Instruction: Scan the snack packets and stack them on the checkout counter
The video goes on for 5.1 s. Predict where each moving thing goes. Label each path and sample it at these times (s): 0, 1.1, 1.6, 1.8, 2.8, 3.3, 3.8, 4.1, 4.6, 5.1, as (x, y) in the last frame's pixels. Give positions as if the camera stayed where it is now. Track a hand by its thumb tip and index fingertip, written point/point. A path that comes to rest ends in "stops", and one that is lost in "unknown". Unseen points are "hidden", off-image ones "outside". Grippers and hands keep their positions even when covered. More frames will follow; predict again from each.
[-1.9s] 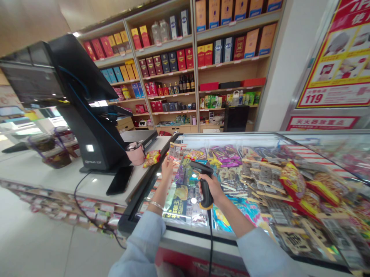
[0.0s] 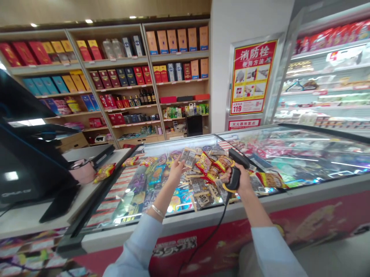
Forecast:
black and yellow barcode scanner: hidden (239, 180) (234, 174) (205, 169) (145, 180) (144, 181) (143, 179) (143, 176) (153, 179) (153, 181)
yellow and red snack packet: (104, 174) (104, 174) (104, 174) (104, 174) (104, 174) (107, 173) (114, 168) (122, 172) (113, 175) (114, 179)
left hand: (186, 159)/(182, 154) (191, 162)/(189, 157) (184, 160)/(184, 155) (157, 161)/(159, 157) (104, 176)/(103, 173) (112, 176)/(107, 171) (110, 166)/(114, 166) (122, 170)/(125, 169) (122, 176)/(117, 173) (106, 178)/(115, 174)

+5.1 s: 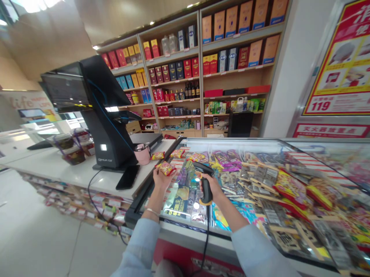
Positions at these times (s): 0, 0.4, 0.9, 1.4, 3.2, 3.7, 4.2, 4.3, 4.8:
black and yellow barcode scanner: (206, 182) (206, 182) (205, 182) (203, 185) (293, 203) (364, 237) (361, 240) (360, 237) (274, 197)
yellow and red snack packet: (165, 168) (165, 163) (171, 164) (175, 163) (222, 185) (238, 195) stops
left hand: (160, 165)/(167, 163) (169, 164)/(164, 159) (172, 170)/(169, 161) (172, 170)/(172, 164) (222, 195)/(217, 183) (241, 194)/(230, 192) (240, 195)/(230, 186) (238, 194)/(230, 187) (198, 168)/(192, 166)
right hand: (201, 174)/(199, 176) (201, 173)/(199, 176) (200, 174)/(198, 177) (198, 177)/(198, 182) (286, 190)/(283, 194) (356, 222)/(349, 226) (353, 225)/(346, 227) (352, 223)/(346, 226) (269, 185)/(268, 189)

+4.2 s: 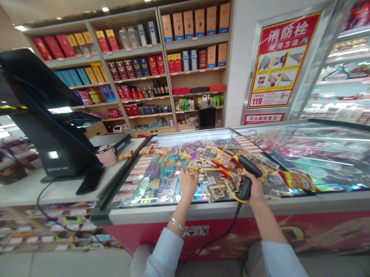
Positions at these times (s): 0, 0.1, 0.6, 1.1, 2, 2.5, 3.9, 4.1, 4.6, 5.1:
black and yellow barcode scanner: (247, 178) (246, 177) (206, 166) (169, 165) (175, 164) (173, 165) (162, 171) (162, 171) (163, 171) (186, 161)
yellow and red snack packet: (162, 151) (162, 151) (162, 151) (162, 151) (162, 151) (150, 150) hidden hidden hidden (168, 152)
left hand: (194, 173)/(188, 169) (193, 172)/(188, 169) (161, 159)/(157, 158) (153, 157)/(152, 155) (164, 156)/(161, 149) (149, 150)/(151, 153) unknown
right hand: (243, 171)/(243, 175) (243, 171)/(243, 174) (202, 159)/(204, 162) (167, 159)/(168, 162) (173, 158)/(174, 163) (171, 159)/(172, 163) (158, 165)/(160, 169) (158, 165)/(159, 169) (158, 166)/(160, 169) (183, 154)/(183, 158)

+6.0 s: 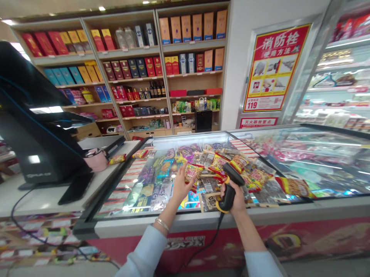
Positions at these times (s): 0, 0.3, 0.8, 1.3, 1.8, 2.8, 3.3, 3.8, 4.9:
black and yellow barcode scanner: (230, 188) (230, 188) (231, 188) (227, 181) (165, 177) (146, 178) (145, 178) (146, 175) (152, 185)
yellow and red snack packet: (118, 159) (118, 159) (118, 159) (118, 159) (118, 159) (123, 159) (117, 157) (121, 167) (121, 174)
left hand: (193, 176)/(188, 162) (193, 177)/(190, 163) (192, 176)/(191, 164) (177, 169)/(177, 158) (128, 173)/(128, 163) (119, 166)/(123, 155) (120, 159)/(118, 154) (121, 163)/(124, 163) (125, 173)/(121, 170)
right hand: (229, 181)/(226, 182) (229, 181)/(226, 182) (229, 181)/(226, 182) (225, 174)/(222, 175) (161, 170)/(162, 173) (143, 172)/(143, 176) (142, 171)/(143, 176) (143, 168)/(144, 172) (149, 178)/(150, 182)

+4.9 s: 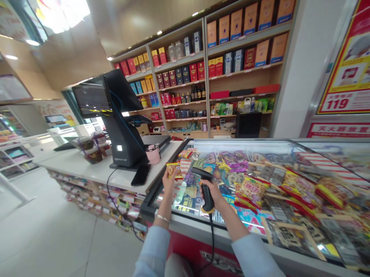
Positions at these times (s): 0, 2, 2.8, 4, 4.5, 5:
black and yellow barcode scanner: (205, 189) hidden outside (214, 186) (211, 188) (211, 189)
yellow and red snack packet: (174, 170) (304, 160) (298, 167) stops
yellow and red snack packet: (186, 155) (186, 155) (186, 155) (188, 156) (185, 162) (175, 153)
left hand: (177, 170)/(172, 166) (309, 160)/(293, 156) (259, 144)/(254, 145) (187, 154)/(188, 155) (184, 165)/(184, 160) (178, 156)/(177, 156)

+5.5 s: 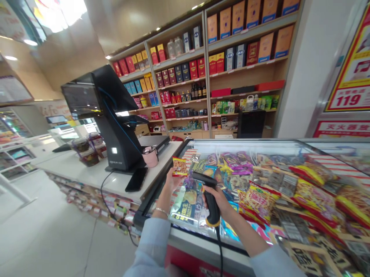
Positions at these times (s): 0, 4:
left hand: (178, 166)/(184, 165) (190, 171)/(181, 160)
right hand: (203, 186)/(204, 192) (212, 187)/(211, 191)

